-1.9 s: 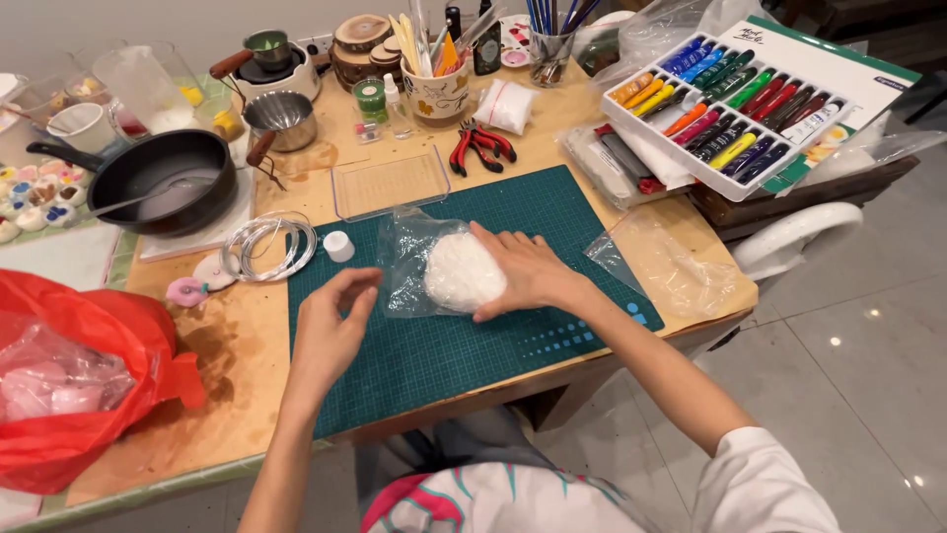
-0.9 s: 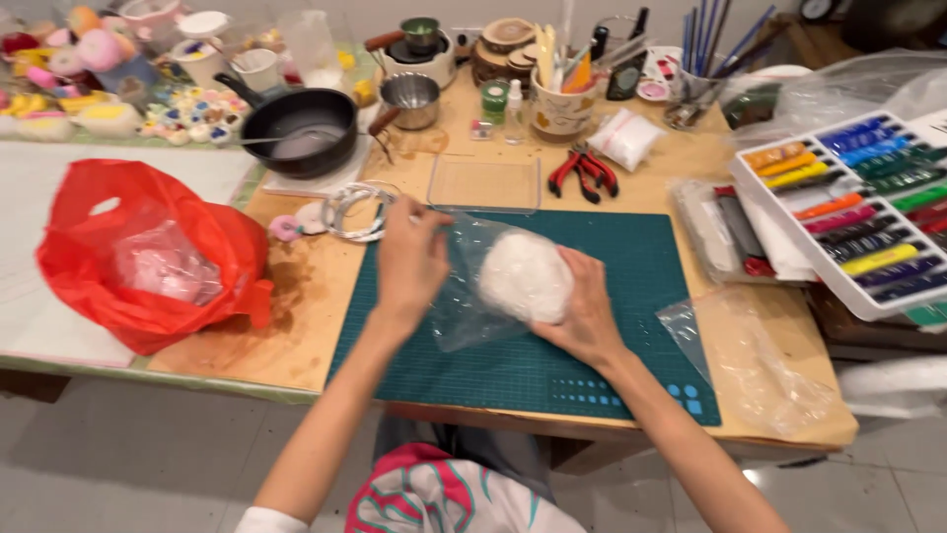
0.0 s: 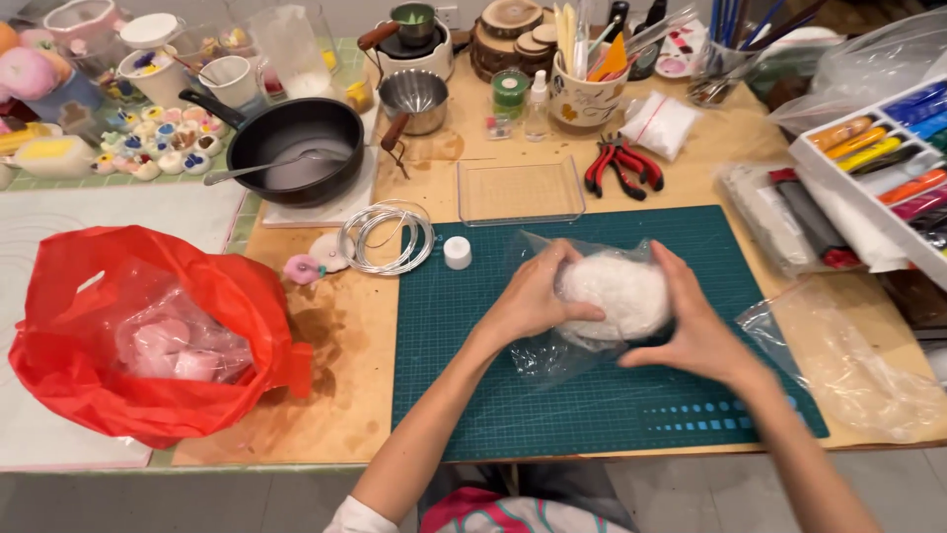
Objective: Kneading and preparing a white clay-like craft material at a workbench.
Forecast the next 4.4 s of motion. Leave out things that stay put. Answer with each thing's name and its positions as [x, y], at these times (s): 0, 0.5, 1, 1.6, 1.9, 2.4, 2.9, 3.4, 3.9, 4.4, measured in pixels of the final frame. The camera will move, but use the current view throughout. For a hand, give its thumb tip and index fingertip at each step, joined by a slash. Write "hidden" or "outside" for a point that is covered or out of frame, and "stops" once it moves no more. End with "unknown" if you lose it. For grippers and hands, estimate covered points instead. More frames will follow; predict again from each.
large white clay lump: [614, 295] [622, 306] [673, 335] [571, 239] [609, 275] [575, 294] [581, 292] [574, 297] [559, 283] [559, 286]
clear plastic bag: [570, 311] [577, 330] [654, 304] [659, 352] [672, 301] [648, 334] [625, 360] stops
clear cling film sheet: hidden hidden hidden [571, 239] [608, 267] [571, 284] [577, 282] [572, 285] [557, 270] [556, 274]
small teal clay ball in plastic wrap: hidden hidden [660, 348] [562, 317] [581, 343] [549, 341] stops
left hand: [601, 319]/[577, 265] [606, 340]/[600, 274] [614, 352]/[663, 331] [519, 220]/[517, 202] [561, 238]/[564, 228] [556, 255]/[544, 245] [564, 287]/[549, 280] [560, 310]/[543, 291] [531, 245]/[524, 254] [534, 258]/[528, 250]
right hand: [623, 351]/[661, 241] [652, 246]/[642, 262] [691, 235]/[700, 258] [673, 258]/[684, 250] [692, 241]/[703, 237] [656, 266]/[665, 246] [574, 353]/[584, 308] [575, 299]/[582, 291] [561, 290]/[567, 280] [570, 277]/[570, 246]

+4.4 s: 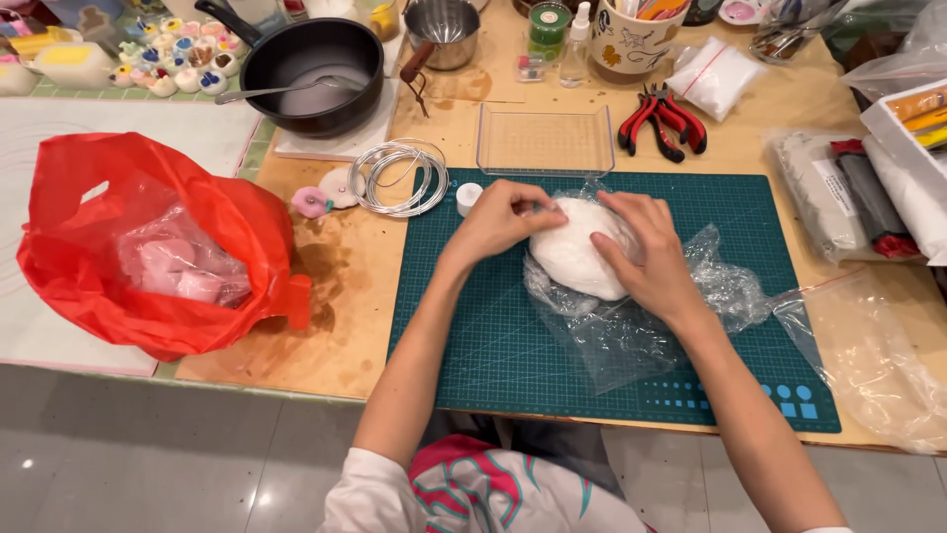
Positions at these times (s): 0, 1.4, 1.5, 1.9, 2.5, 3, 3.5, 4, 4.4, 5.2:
large white clay lump: [582, 247] [575, 253] [573, 252] [577, 244] [636, 194] [687, 184] [700, 184] [687, 189] [710, 188] [690, 194]
clear cling film sheet: [580, 234] [559, 231] [557, 229] [572, 228] [644, 149] [694, 157] [703, 161] [687, 181] [710, 178] [692, 172]
small teal clay ball in plastic wrap: [562, 296] [562, 296] [562, 296] [541, 294] [590, 219] [545, 206] [541, 291] [580, 331] [555, 309] [559, 309]
left hand: [558, 214]/[552, 205] [551, 254]/[565, 202] [546, 248]/[564, 205] [552, 192]/[548, 198] [601, 212]/[579, 198] [536, 171]/[544, 160] [522, 248]/[520, 227] [541, 312]/[554, 299] [535, 289]/[550, 270] [546, 280]/[555, 260]
right hand: [595, 238]/[600, 204] [569, 313]/[585, 211] [568, 312]/[586, 211] [572, 301]/[591, 196] [621, 240]/[672, 161] [746, 197]/[661, 156] [766, 188]/[669, 157] [743, 189]/[653, 165] [769, 193]/[679, 158] [751, 199]/[659, 165]

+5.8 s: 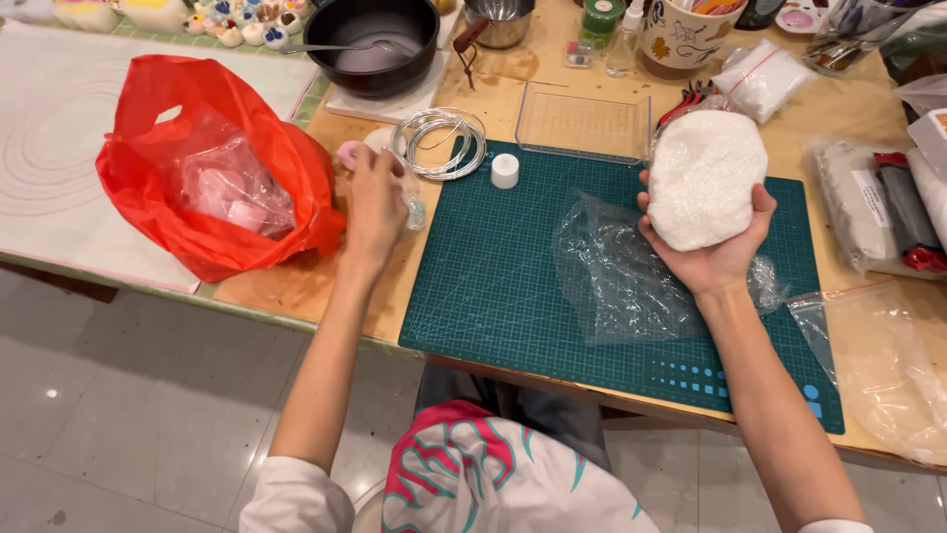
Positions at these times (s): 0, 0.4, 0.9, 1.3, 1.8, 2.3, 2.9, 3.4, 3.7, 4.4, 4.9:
large white clay lump: [704, 178] [686, 195] [667, 176] [665, 245] [687, 244] [661, 256] [649, 258] [574, 257] [571, 251] [692, 255] [680, 266]
clear cling film sheet: [706, 151] [698, 147] [647, 117] [665, 162] [716, 188] [725, 228] [736, 240] [676, 240] [643, 210] [781, 218] [756, 222]
left hand: [392, 194]/[397, 171] [585, 154]/[579, 131] [622, 118]/[632, 124] [726, 146]/[711, 147] [668, 167]/[663, 142] [655, 188]/[650, 186] [648, 220]/[649, 206] [579, 245]/[524, 200] [563, 245]/[504, 198] [671, 239]/[643, 192] [647, 256]/[659, 241]
right hand: [764, 180]/[676, 154] [753, 209]/[661, 152] [734, 160]/[647, 154] [739, 225]/[646, 196] [764, 228]/[665, 200] [746, 272]/[652, 214] [727, 224]/[684, 206] [652, 213]/[607, 194] [685, 177]/[631, 158] [747, 213]/[706, 205] [728, 224]/[691, 218]

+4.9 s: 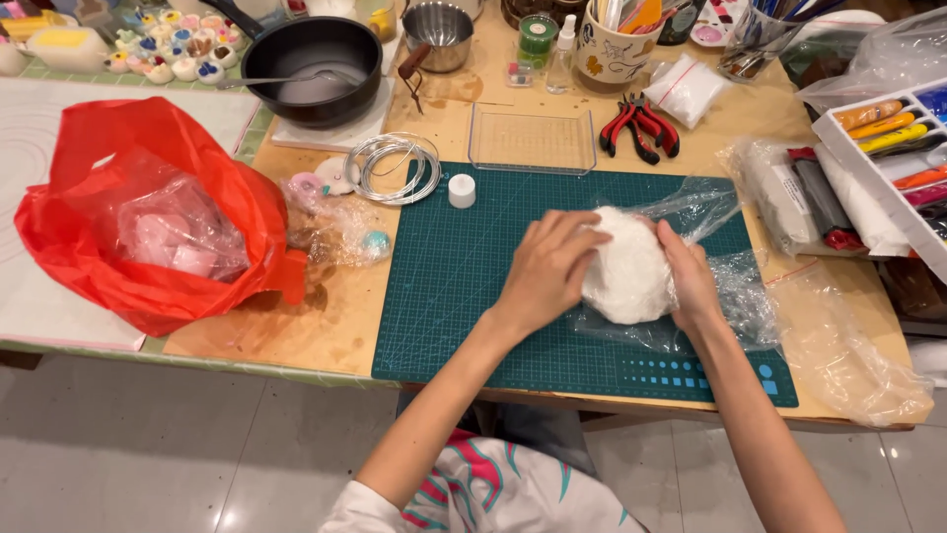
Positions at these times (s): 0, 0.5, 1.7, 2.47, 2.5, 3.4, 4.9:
large white clay lump: [626, 266] [599, 267] [607, 273] [607, 278] [607, 278] [583, 271] [577, 314]
clear cling film sheet: [688, 219] [681, 231] [670, 220] [681, 224] [681, 224] [663, 227] [647, 283]
left hand: [595, 260]/[604, 246] [564, 207]/[552, 206] [588, 270]/[578, 232] [587, 287]/[602, 230] [587, 288]/[604, 231] [558, 230]/[554, 218] [522, 336]/[537, 309]
right hand: [664, 223]/[631, 221] [653, 230]/[620, 232] [685, 247]/[622, 229] [605, 263]/[603, 231] [605, 263]/[604, 231] [603, 263]/[599, 236] [590, 330]/[599, 296]

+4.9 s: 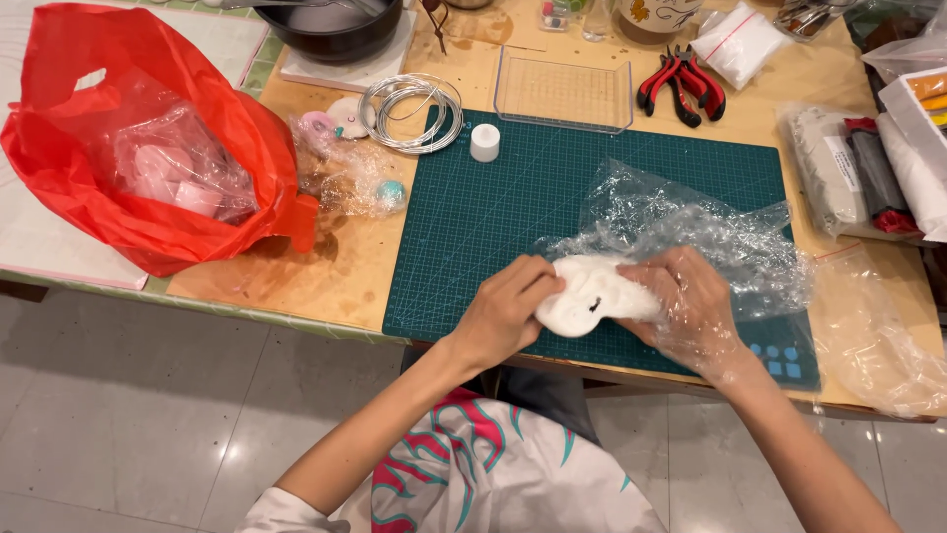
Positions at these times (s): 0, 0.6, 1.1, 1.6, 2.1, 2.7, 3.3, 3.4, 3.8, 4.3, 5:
large white clay lump: [599, 293] [599, 302] [600, 305] [597, 303] [606, 293] [611, 293] [639, 275] [634, 272] [618, 274] stops
clear cling film sheet: [681, 266] [687, 281] [687, 283] [680, 272] [666, 265] [676, 249] [665, 226] [667, 222] [693, 227] stops
left hand: [538, 312]/[557, 285] [543, 328]/[575, 273] [539, 312]/[581, 283] [567, 245]/[552, 243] [523, 240]/[521, 234] [574, 308]/[582, 273] [586, 282]/[591, 243] [589, 274]/[590, 244] [590, 259]/[587, 246] [570, 305]/[574, 253] [567, 286]/[567, 264]
right hand: [611, 311]/[627, 276] [620, 320]/[637, 283] [620, 317]/[633, 277] [621, 319]/[636, 250] [626, 305]/[642, 237] [629, 301]/[631, 247] [620, 293]/[632, 244] stops

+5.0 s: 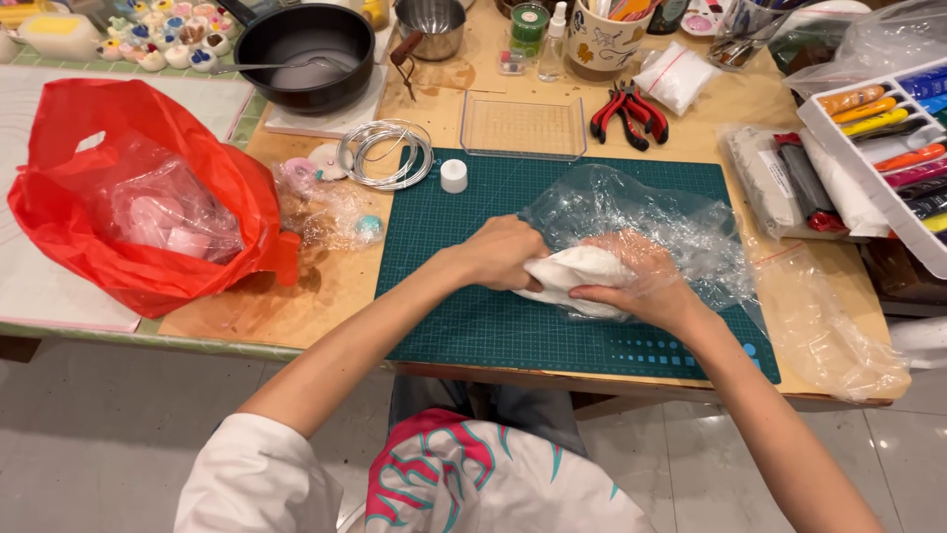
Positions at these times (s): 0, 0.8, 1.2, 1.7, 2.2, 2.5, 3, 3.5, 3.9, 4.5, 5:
large white clay lump: [580, 278] [577, 278] [575, 279] [576, 276] [576, 270] [576, 267] [578, 264] [589, 269] [578, 265] [569, 253] [578, 257]
small white clay piece: hidden hidden hidden [499, 237] [436, 182] [419, 201] [489, 233] [549, 234] [545, 230] [432, 228] [408, 249]
left hand: [535, 292]/[534, 272] [501, 294]/[506, 271] [500, 276]/[501, 267] [474, 257]/[490, 245] [465, 206]/[468, 183] [426, 194]/[423, 161] [492, 240]/[506, 203] [567, 252]/[574, 226] [564, 240]/[559, 216] [431, 231]/[418, 217] [536, 244]/[533, 236]
right hand: [577, 296]/[586, 247] [578, 293]/[587, 247] [576, 294]/[586, 247] [576, 292]/[585, 248] [577, 285]/[587, 242] [577, 278]/[586, 239] [587, 255]/[581, 215] [652, 167]/[602, 163] [605, 206]/[582, 181] [626, 199]/[611, 162] [621, 211]/[610, 168]

